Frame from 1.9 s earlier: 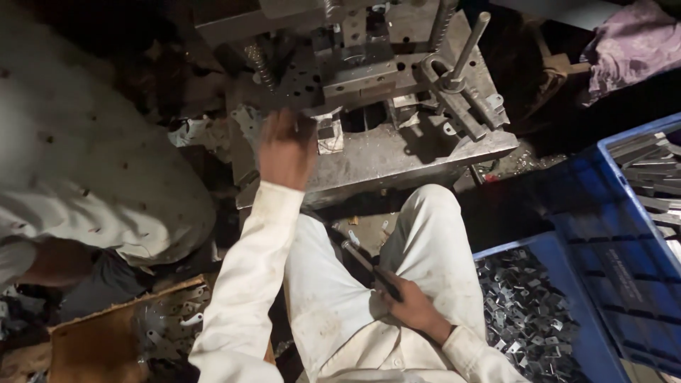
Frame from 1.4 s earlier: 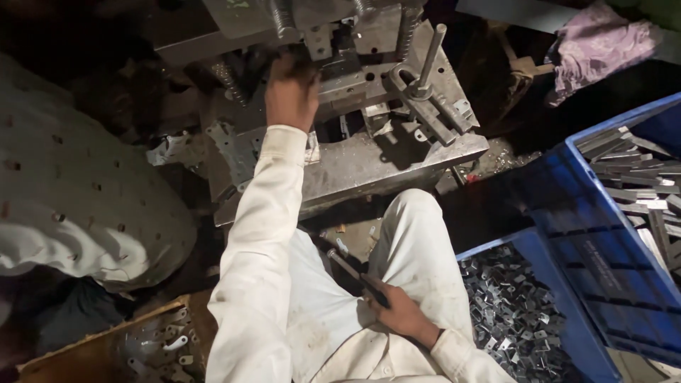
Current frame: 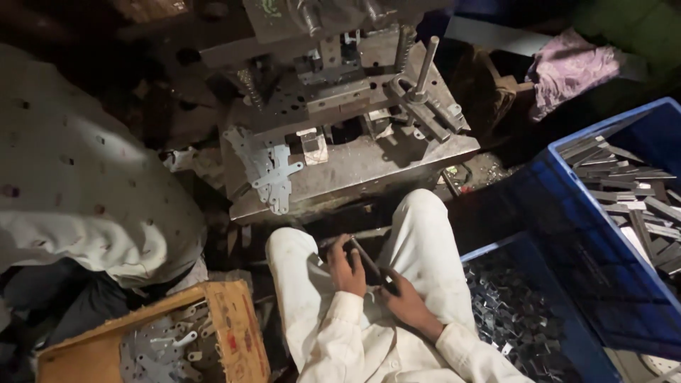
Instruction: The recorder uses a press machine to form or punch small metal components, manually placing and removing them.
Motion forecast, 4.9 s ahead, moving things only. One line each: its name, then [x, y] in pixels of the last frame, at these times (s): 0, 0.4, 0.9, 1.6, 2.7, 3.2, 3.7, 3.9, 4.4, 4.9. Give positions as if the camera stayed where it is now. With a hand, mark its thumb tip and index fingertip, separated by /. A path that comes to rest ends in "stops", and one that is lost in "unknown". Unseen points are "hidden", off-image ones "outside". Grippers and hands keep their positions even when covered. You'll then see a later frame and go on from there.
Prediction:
long metal rod tool: [372, 266] [372, 269] [373, 253] [361, 78] [364, 93] [383, 230] [361, 270] [374, 284] [367, 279] [365, 275]
small grey metal piece with holes: [332, 74] [332, 74] [332, 74] [332, 74] [323, 76] [318, 145] hidden hidden hidden hidden
left hand: [353, 247]/[344, 231] [350, 243]/[339, 229] [340, 239]/[332, 224] [287, 109]/[334, 103] [284, 116]/[321, 111] [302, 134]/[317, 131] [517, 254]/[504, 211] [411, 219]/[407, 201] [282, 191]/[271, 177] [270, 178]/[267, 176]
right hand: [380, 289]/[381, 267] [380, 292]/[379, 270] [385, 281]/[384, 260] [377, 103]/[370, 76] [386, 125]/[371, 93] [394, 266]/[394, 245] [386, 307]/[383, 284] [385, 304]/[383, 283] [382, 300]/[378, 282] [379, 298]/[377, 282]

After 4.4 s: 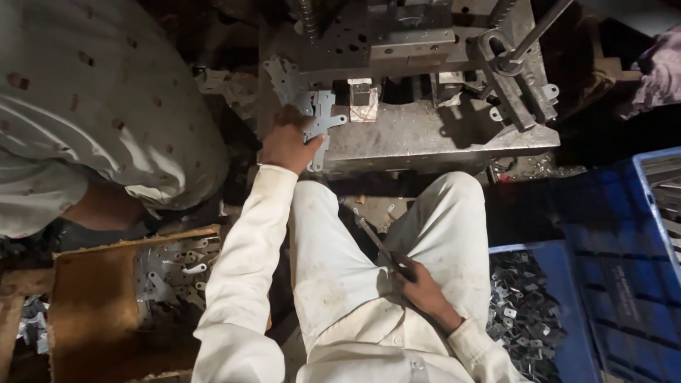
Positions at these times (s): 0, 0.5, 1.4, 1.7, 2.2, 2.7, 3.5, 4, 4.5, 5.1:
long metal rod tool: [385, 249] [385, 245] [390, 247] [389, 247] [386, 245] [397, 254] [393, 255] [390, 248] [467, 91] [462, 59]
left hand: [322, 138]/[312, 120] [311, 120]/[308, 117] [404, 27]/[411, 14] [403, 33]/[413, 10] [417, 59]/[405, 23] [389, 220]/[381, 201] [379, 214]/[370, 196] [371, 214]/[362, 195] [367, 103]/[399, 96] [357, 45]/[404, 51]
right hand: [396, 275]/[395, 255] [394, 272]/[395, 255] [394, 269]/[395, 252] [394, 270]/[395, 253] [392, 269]/[395, 252] [396, 271]/[399, 251] [395, 271]/[399, 251] [398, 269]/[396, 253] [475, 142]/[471, 126] [486, 108]/[479, 71]

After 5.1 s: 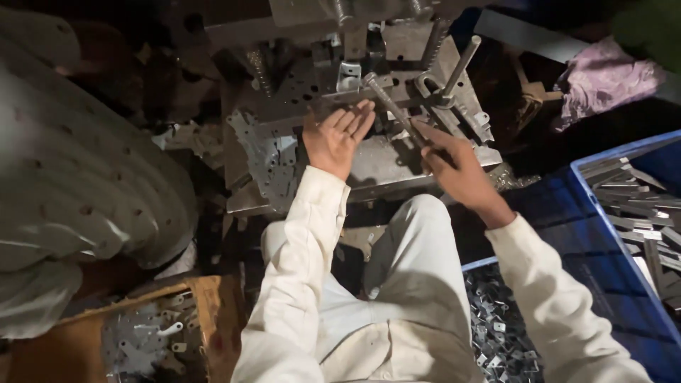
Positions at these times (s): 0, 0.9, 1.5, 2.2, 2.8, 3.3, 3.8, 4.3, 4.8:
long metal rod tool: [398, 114] [384, 284] [382, 300] [368, 294] stops
small grey metal piece with holes: [349, 77] [379, 155] hidden hidden hidden hidden hidden hidden hidden
small grey metal piece with holes: hidden hidden hidden hidden [303, 167] [355, 83] [371, 82] [364, 83] [361, 83]
left hand: [306, 110]/[351, 108] [360, 137]/[379, 134] [424, 238]/[417, 220] [303, 169]/[283, 163] [286, 178]/[287, 171] [332, 97]/[319, 91] [341, 99]/[346, 81] [379, 126]/[366, 96] [379, 131]/[366, 95]
right hand: [427, 152]/[415, 121] [389, 303]/[393, 280] [384, 313]/[385, 301] [379, 316]/[369, 303] [383, 314]/[372, 301] stops

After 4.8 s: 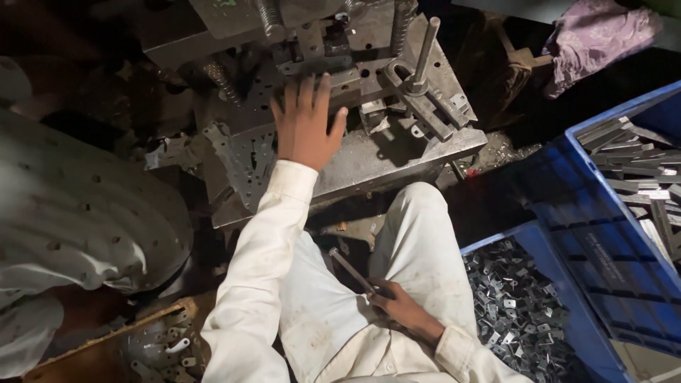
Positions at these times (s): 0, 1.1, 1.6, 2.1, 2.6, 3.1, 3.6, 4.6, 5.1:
long metal rod tool: [360, 276] [361, 276] [361, 274] [361, 272] [353, 258] [376, 223] [355, 68] [361, 105] [379, 270]
small grey metal piece with holes: [315, 65] [315, 62] [309, 59] [309, 59] [309, 59] [309, 59] [309, 59] [288, 81] [356, 137]
left hand: [342, 113]/[324, 77] [350, 112]/[329, 71] [419, 301]/[417, 298] outside [371, 298]/[352, 273] [313, 245]/[311, 222] [270, 107]/[323, 97] [270, 112]/[308, 107] [336, 125]/[356, 125]
right hand: [369, 297]/[367, 281] [370, 295]/[369, 280] [373, 291]/[369, 285] [373, 293]/[375, 279] [375, 292]/[377, 276] [388, 256]/[385, 240] [367, 94]/[359, 65] [390, 145]/[381, 116] [388, 291]/[389, 266]

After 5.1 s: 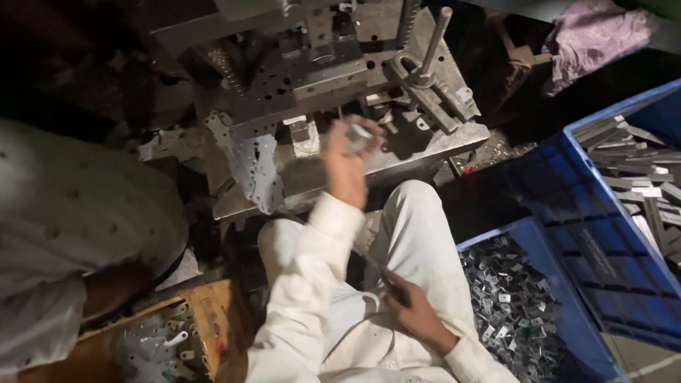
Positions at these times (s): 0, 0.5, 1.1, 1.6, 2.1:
long metal rod tool: [378, 268] [347, 270] [359, 279] [360, 278] [362, 273]
small grey metal piece with holes: hidden hidden hidden [269, 159] [290, 145]
left hand: [337, 122]/[357, 122] [448, 233]/[432, 206] [268, 160]/[252, 154] [264, 168]/[259, 163] [277, 137]/[277, 129]
right hand: [386, 290]/[388, 265] [382, 300]/[379, 276] [375, 303]/[368, 275] [374, 302]/[371, 276] [374, 296]/[372, 272]

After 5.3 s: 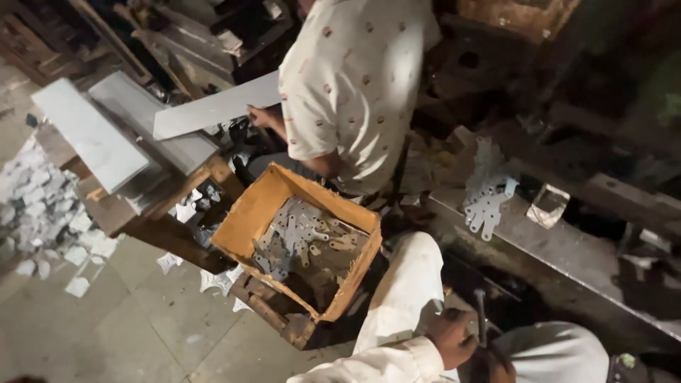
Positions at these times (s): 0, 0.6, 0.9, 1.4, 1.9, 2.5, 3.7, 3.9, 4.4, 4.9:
long metal rod tool: hidden [502, 343] [568, 337] outside outside outside [473, 347] [463, 337] [464, 346] [471, 349]
small grey metal piece with holes: hidden hidden hidden hidden hidden hidden hidden hidden [485, 226] [560, 253]
left hand: [472, 339]/[467, 318] [483, 344]/[484, 318] [490, 333]/[493, 313] [504, 346]/[506, 326] [555, 247]/[579, 253] [580, 188]/[599, 200] outside outside [482, 252]/[484, 239] [551, 244]/[550, 234]

